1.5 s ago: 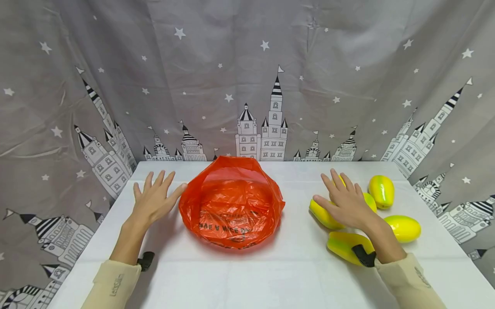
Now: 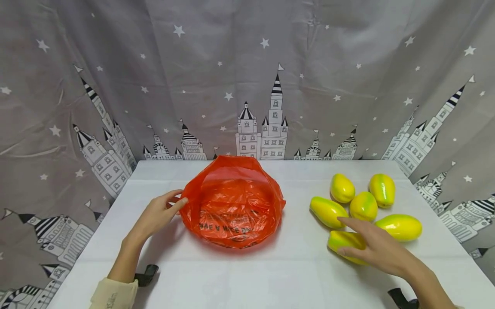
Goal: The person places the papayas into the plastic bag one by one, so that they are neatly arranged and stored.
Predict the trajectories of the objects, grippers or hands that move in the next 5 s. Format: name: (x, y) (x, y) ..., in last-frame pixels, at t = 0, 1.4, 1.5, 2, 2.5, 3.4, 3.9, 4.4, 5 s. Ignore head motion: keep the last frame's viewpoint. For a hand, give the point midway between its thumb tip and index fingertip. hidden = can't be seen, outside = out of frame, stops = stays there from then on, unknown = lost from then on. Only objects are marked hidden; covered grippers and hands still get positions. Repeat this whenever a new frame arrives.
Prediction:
yellow-green papaya: (350, 246) (352, 247) (352, 247) (353, 247) (351, 245) (331, 225) (311, 219) (285, 214) (254, 204)
right hand: (328, 234) (333, 243) (334, 243) (334, 242) (334, 241) (318, 224) (300, 217) (274, 214) (242, 206)

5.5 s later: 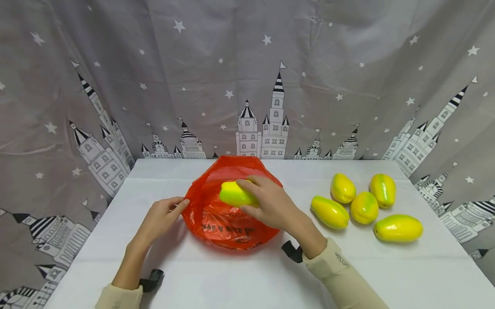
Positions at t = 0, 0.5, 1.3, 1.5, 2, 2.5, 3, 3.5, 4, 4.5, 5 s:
yellow-green papaya: (241, 195) (228, 190) (226, 187) (223, 189) (224, 189) (222, 191) stops
right hand: (229, 195) (216, 189) (213, 185) (210, 187) (210, 188) (212, 189) (208, 188) (208, 189) (208, 187) (215, 188) (223, 190)

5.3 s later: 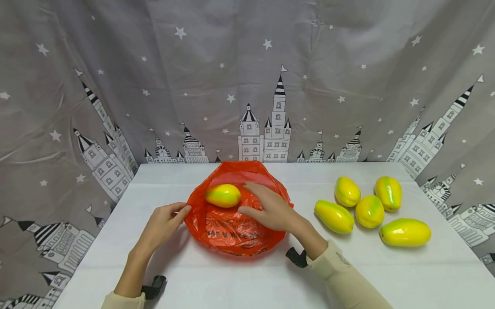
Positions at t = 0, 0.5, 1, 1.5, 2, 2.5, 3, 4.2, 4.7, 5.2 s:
right hand: (232, 197) (246, 205) (261, 210) (276, 210) (294, 211) (307, 211) (315, 208) (321, 213) stops

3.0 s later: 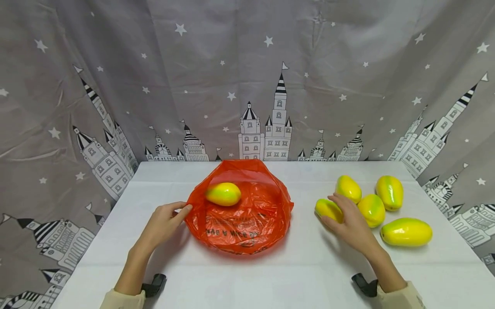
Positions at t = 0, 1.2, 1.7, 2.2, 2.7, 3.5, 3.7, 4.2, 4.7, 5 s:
yellow-green papaya: (332, 213) (332, 216) (333, 217) (331, 218) (328, 215) (322, 217) (319, 216) (311, 218) (305, 218) (297, 219)
right hand: (316, 207) (322, 212) (322, 213) (320, 214) (319, 212) (311, 215) (308, 214) (302, 217) (295, 217) (289, 218)

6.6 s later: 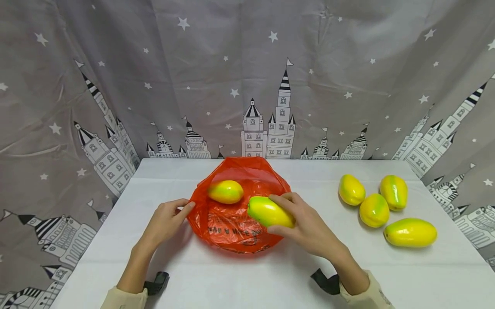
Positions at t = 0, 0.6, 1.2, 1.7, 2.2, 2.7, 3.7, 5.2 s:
yellow-green papaya: (271, 213) (253, 212) (235, 209) (227, 208) (224, 206) (222, 206) (224, 202) (224, 199)
right hand: (259, 211) (240, 212) (227, 208) (218, 205) (216, 202) (214, 203) (216, 199) (218, 195)

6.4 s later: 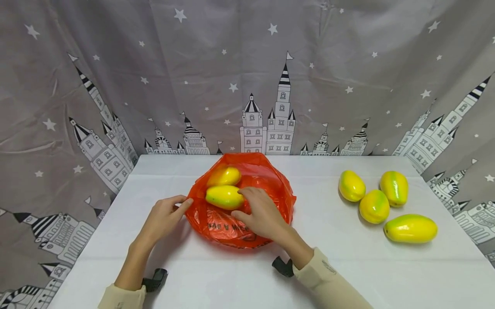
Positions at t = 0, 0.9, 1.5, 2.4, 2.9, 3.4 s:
right hand: (226, 201) (248, 209) (263, 209) (304, 205) (329, 209) (337, 211)

